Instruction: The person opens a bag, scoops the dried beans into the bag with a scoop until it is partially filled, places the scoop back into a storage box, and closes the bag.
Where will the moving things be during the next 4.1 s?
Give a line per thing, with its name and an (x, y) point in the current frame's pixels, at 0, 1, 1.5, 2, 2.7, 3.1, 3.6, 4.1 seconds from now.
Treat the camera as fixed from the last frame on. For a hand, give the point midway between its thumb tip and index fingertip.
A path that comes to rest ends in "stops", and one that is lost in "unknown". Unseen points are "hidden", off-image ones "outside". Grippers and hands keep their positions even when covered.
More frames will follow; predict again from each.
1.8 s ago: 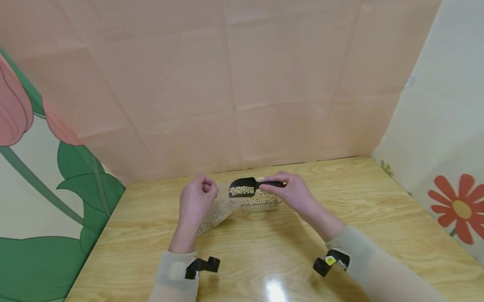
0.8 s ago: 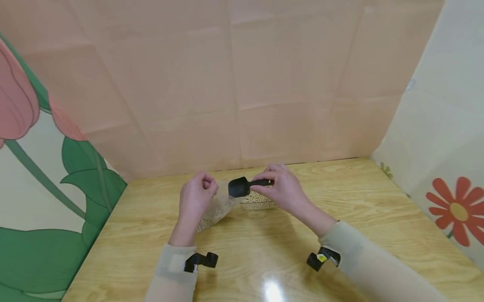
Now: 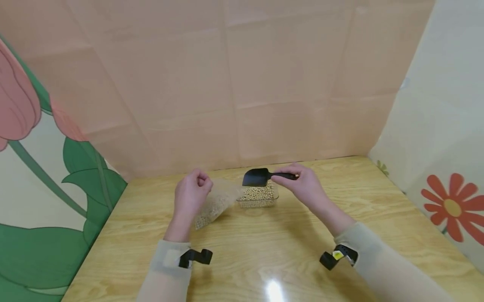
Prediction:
black plastic scoop: (262, 176) (268, 187) (269, 186) (271, 185) (279, 188) stops
right hand: (281, 177) (282, 187) (283, 187) (286, 185) (276, 179) (249, 186) (236, 189) (232, 192)

